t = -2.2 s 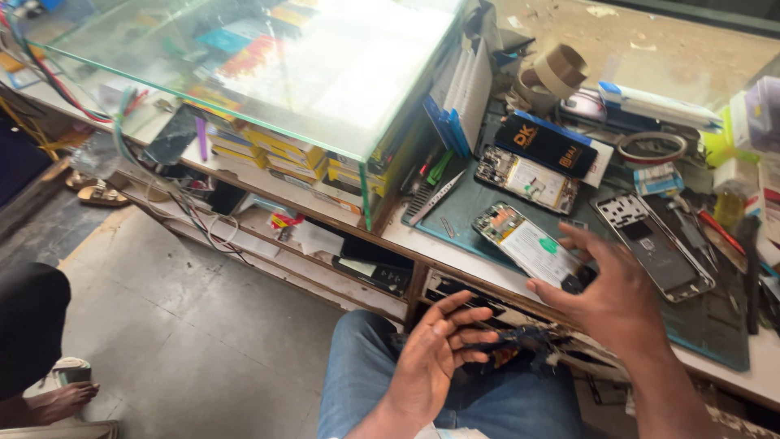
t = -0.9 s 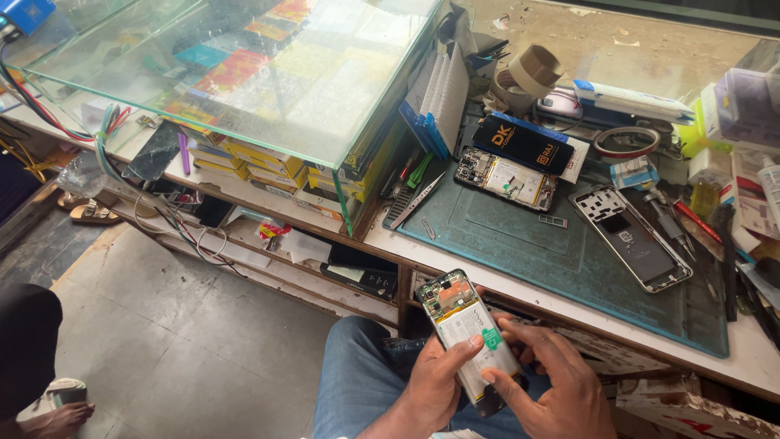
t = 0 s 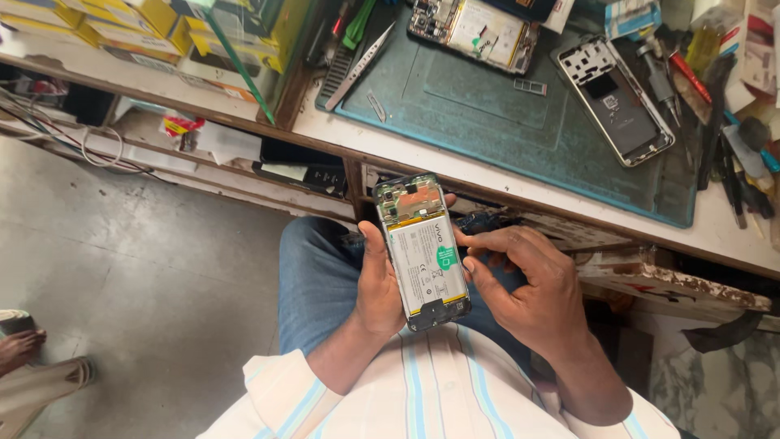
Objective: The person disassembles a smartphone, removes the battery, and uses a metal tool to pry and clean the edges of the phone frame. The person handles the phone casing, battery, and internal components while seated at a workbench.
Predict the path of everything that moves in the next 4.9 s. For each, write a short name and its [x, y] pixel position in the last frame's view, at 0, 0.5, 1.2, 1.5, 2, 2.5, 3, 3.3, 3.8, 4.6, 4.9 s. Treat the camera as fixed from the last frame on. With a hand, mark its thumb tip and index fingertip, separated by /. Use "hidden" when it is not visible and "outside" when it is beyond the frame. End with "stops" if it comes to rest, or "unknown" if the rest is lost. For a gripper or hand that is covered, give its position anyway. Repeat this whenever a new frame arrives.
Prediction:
opened smartphone frame with battery: [422, 252] [437, 270] [439, 272] [437, 268] [437, 268] [439, 270] [441, 272] [451, 280] [453, 285] [448, 282] [439, 275]
left hand: [359, 224]/[438, 195] [379, 242]/[461, 232] [381, 239]/[457, 224] [377, 232]/[456, 219] [376, 233]/[458, 219] [382, 236]/[455, 218] [383, 242]/[466, 246] [400, 258]/[474, 265] [412, 270]/[471, 269] [397, 255]/[475, 259] [391, 250]/[456, 242]
right hand: [470, 264]/[469, 239] [466, 266]/[474, 251] [476, 262]/[480, 250] [476, 265]/[481, 255] [474, 269]/[483, 259] [473, 268]/[487, 257] [474, 269]/[485, 263] [467, 262]/[479, 257] [468, 266]/[471, 252] [477, 268]/[485, 254] [454, 302]/[465, 269]

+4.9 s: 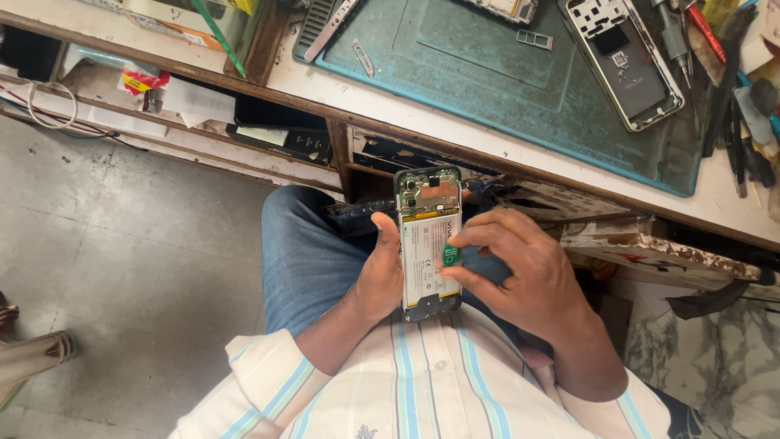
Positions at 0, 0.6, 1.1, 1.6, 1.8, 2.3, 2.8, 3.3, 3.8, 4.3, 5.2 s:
opened smartphone frame with battery: [430, 245] [426, 253] [425, 242] [423, 241] [424, 240] [423, 247] [423, 251] [421, 245] [447, 242] [462, 247] [457, 243]
left hand: [379, 220]/[447, 209] [380, 223]/[450, 224] [451, 254]/[454, 206] [446, 246]/[453, 210] [446, 247]/[453, 207] [435, 254]/[453, 210] [437, 259]/[453, 216] [435, 251]/[448, 211] [459, 296]/[427, 192] [459, 277]/[421, 182] [452, 283]/[423, 180]
right hand: [446, 274]/[458, 239] [438, 285]/[453, 259] [453, 256]/[463, 255] [459, 251]/[465, 250] [465, 250]/[471, 249] [470, 258]/[469, 263] [465, 263]/[456, 255] [462, 261]/[462, 257] [454, 285]/[454, 245] [498, 247]/[484, 234] [488, 250]/[480, 229]

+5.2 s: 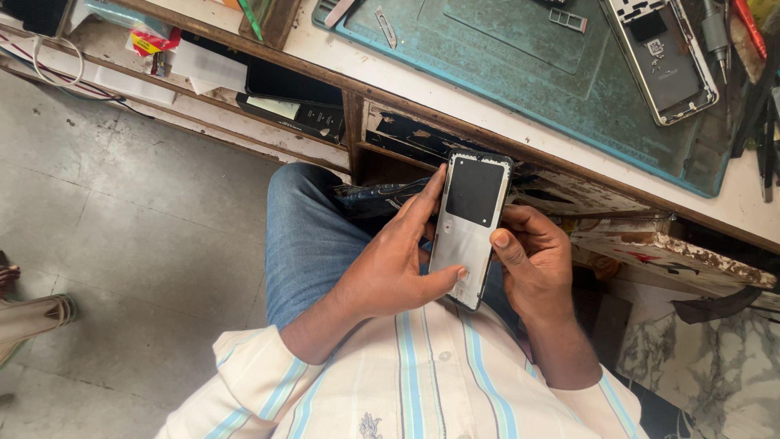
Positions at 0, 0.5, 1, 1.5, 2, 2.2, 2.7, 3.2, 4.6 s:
opened smartphone frame with battery: [469, 228] [452, 207] [409, 214] [421, 236] [413, 234] [395, 224] [382, 220] [397, 227] [411, 285]
left hand: [461, 268]/[438, 161] [429, 221]/[415, 153] [427, 224]/[393, 157] [423, 265]/[413, 147] [422, 270]/[404, 134] [386, 252]/[378, 107] [337, 194]/[389, 120] [339, 209]/[426, 159] [431, 319]/[470, 270]
right hand: [500, 237]/[493, 216] [464, 255]/[481, 194] [457, 247]/[466, 225] [464, 260]/[517, 237] [462, 257]/[497, 251] [450, 267]/[490, 259] [431, 287]/[441, 248] [432, 277]/[468, 244] [457, 267]/[455, 262]

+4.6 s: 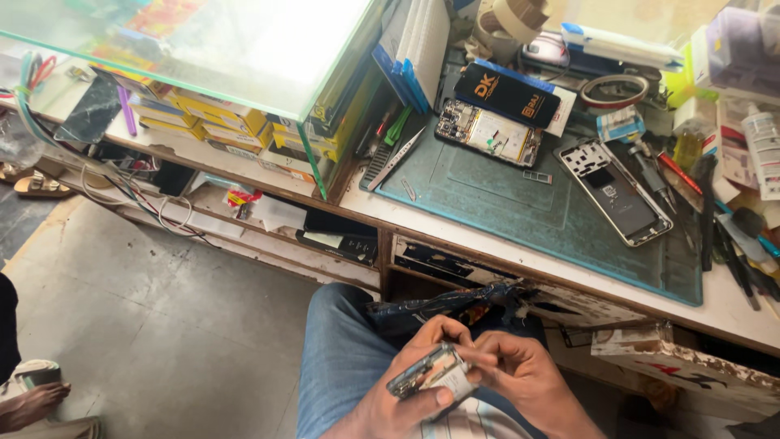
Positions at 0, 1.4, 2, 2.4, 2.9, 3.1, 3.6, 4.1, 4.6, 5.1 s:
opened smartphone frame with battery: [433, 380] [435, 368] [434, 369] [434, 372] [435, 372] [432, 369] [429, 356] [436, 349] [460, 337] [472, 331]
left hand: [448, 396]/[481, 365] [453, 387]/[459, 348] [466, 394]/[471, 349] [468, 390]/[468, 362] [464, 388]/[464, 363] [456, 384]/[461, 360] [451, 360]/[460, 345] [468, 354]/[467, 328] [475, 350]/[449, 300] [446, 332]/[449, 297]
right hand: [474, 371]/[472, 368] [472, 367]/[476, 358] [471, 371]/[472, 365] [473, 375]/[476, 370] [473, 377]/[480, 374] [468, 378]/[476, 375] [464, 370]/[468, 360] [466, 363]/[471, 344] [478, 373]/[466, 337] [520, 345]/[478, 343]

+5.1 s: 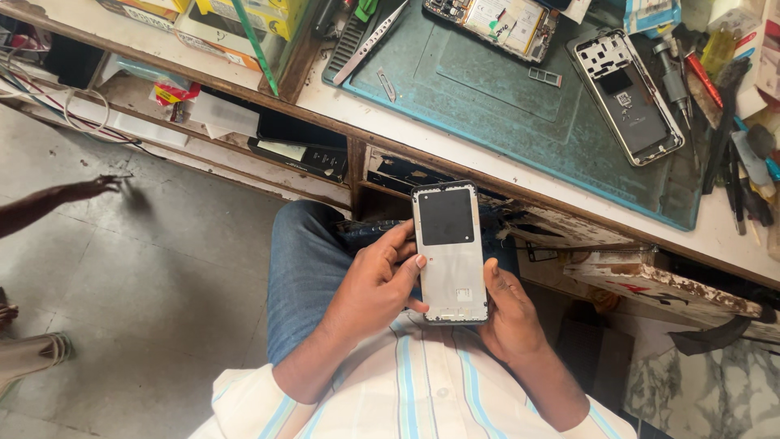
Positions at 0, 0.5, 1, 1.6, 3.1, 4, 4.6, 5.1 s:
opened smartphone frame with battery: [450, 252] [452, 253] [454, 250] [453, 251] [305, 299] [279, 288] [335, 324] [339, 371]
left hand: [422, 257]/[425, 217] [415, 252]/[425, 218] [418, 253]/[430, 219] [418, 257]/[429, 231] [224, 273]/[311, 239] [199, 264]/[278, 228] [274, 290]/[349, 275] [290, 369]/[347, 320]
right hand: [500, 264]/[455, 263] [500, 262]/[458, 263] [500, 265]/[459, 265] [502, 262]/[460, 265] [463, 341]/[451, 302] [496, 368]/[497, 334] [540, 411]/[552, 384] [544, 434]/[548, 399]

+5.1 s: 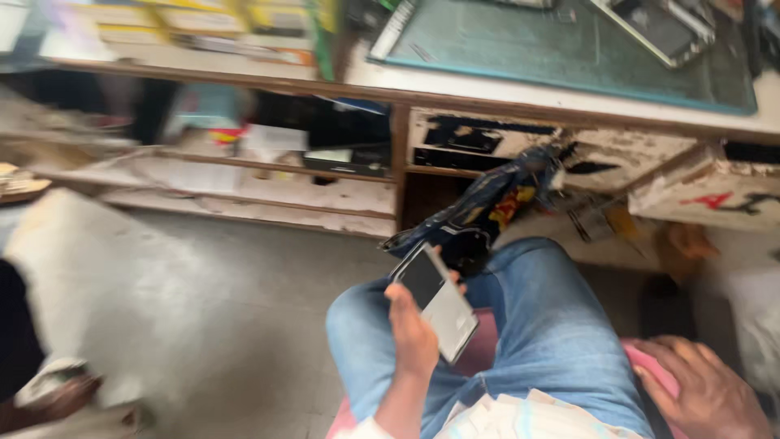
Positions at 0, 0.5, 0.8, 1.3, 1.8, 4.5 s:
opened smartphone frame with battery: [434, 301] [454, 391] [447, 387] [432, 377] [428, 378] [438, 362]
left hand: [392, 295]/[432, 261] [387, 380]/[445, 331] [376, 382]/[437, 331] [363, 368]/[424, 322] [359, 369]/[422, 323] [372, 331]/[421, 291]
right hand: [650, 379]/[643, 342] [581, 425]/[584, 374] [590, 417]/[578, 374] [647, 423]/[635, 403] outside [577, 107]/[584, 98]

